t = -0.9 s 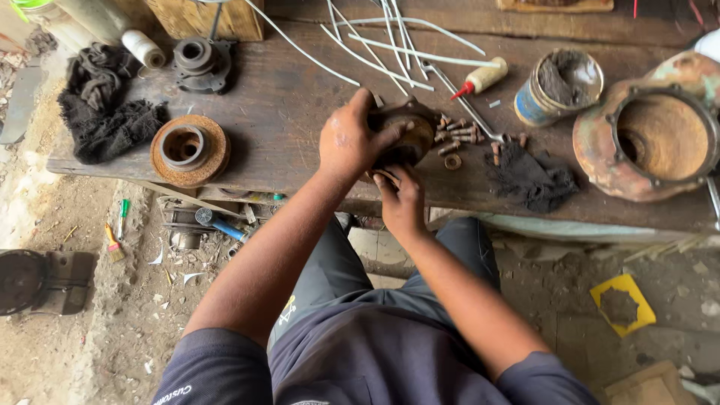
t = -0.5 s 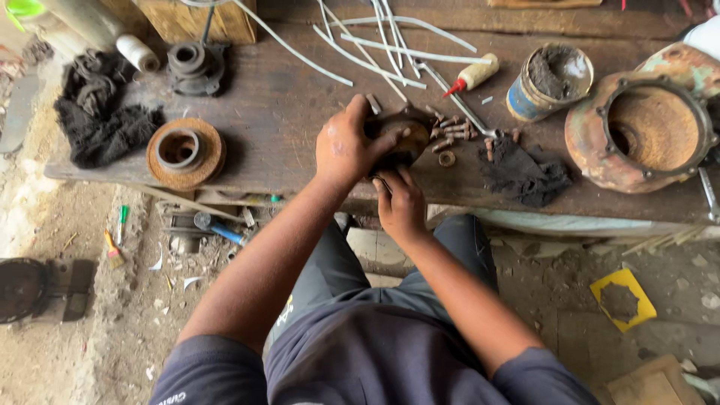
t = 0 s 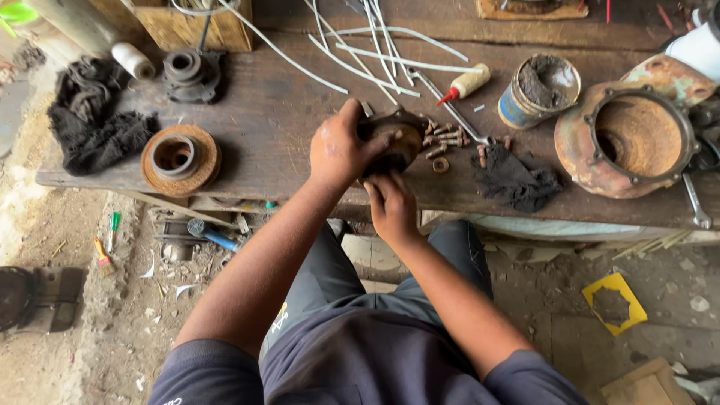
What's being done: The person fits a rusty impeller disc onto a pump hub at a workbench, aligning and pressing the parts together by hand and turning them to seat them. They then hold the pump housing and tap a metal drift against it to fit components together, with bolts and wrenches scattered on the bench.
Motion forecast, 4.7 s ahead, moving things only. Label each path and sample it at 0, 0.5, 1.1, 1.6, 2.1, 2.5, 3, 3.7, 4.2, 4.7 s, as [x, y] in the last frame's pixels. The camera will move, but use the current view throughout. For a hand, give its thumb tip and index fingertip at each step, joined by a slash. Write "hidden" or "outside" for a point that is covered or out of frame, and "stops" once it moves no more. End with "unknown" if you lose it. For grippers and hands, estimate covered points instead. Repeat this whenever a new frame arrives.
rusty round pump hub with dark flange: [391, 142] [377, 142] [374, 146] [378, 148] [378, 145] [380, 148] stops
left hand: [391, 138]/[359, 124] [353, 141]/[341, 149] [375, 127]/[344, 136] [378, 131]/[346, 139] [381, 131]/[351, 139] [383, 135]/[352, 141] [382, 130]/[352, 136] [385, 134]/[358, 136] stops
right hand: [370, 182]/[370, 179] [369, 180]/[367, 175] [357, 187]/[358, 181] [363, 193]/[359, 187] [369, 185]/[368, 184] [366, 191]/[366, 196] [370, 185]/[370, 188] [375, 184]/[376, 186] [367, 195]/[366, 190] [375, 188]/[376, 188]

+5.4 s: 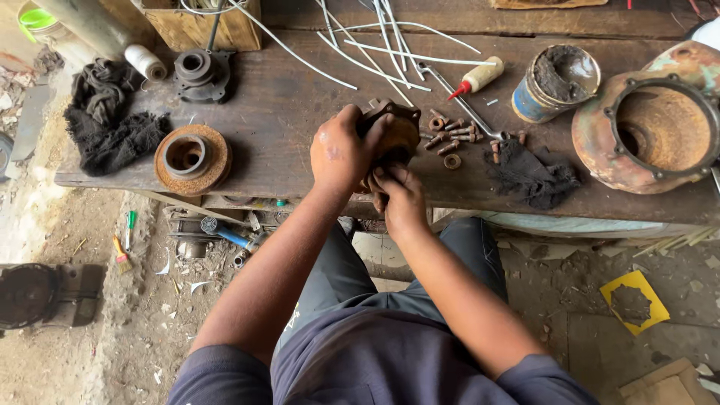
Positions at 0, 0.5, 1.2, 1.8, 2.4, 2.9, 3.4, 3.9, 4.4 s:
right hand: [377, 174]/[377, 183] [379, 179]/[378, 175] [385, 182]/[384, 176] [383, 190]/[382, 184] [387, 180]/[384, 180] [382, 185]/[382, 185] [385, 176]/[389, 186] [386, 188]/[385, 184] [397, 192]/[388, 185]

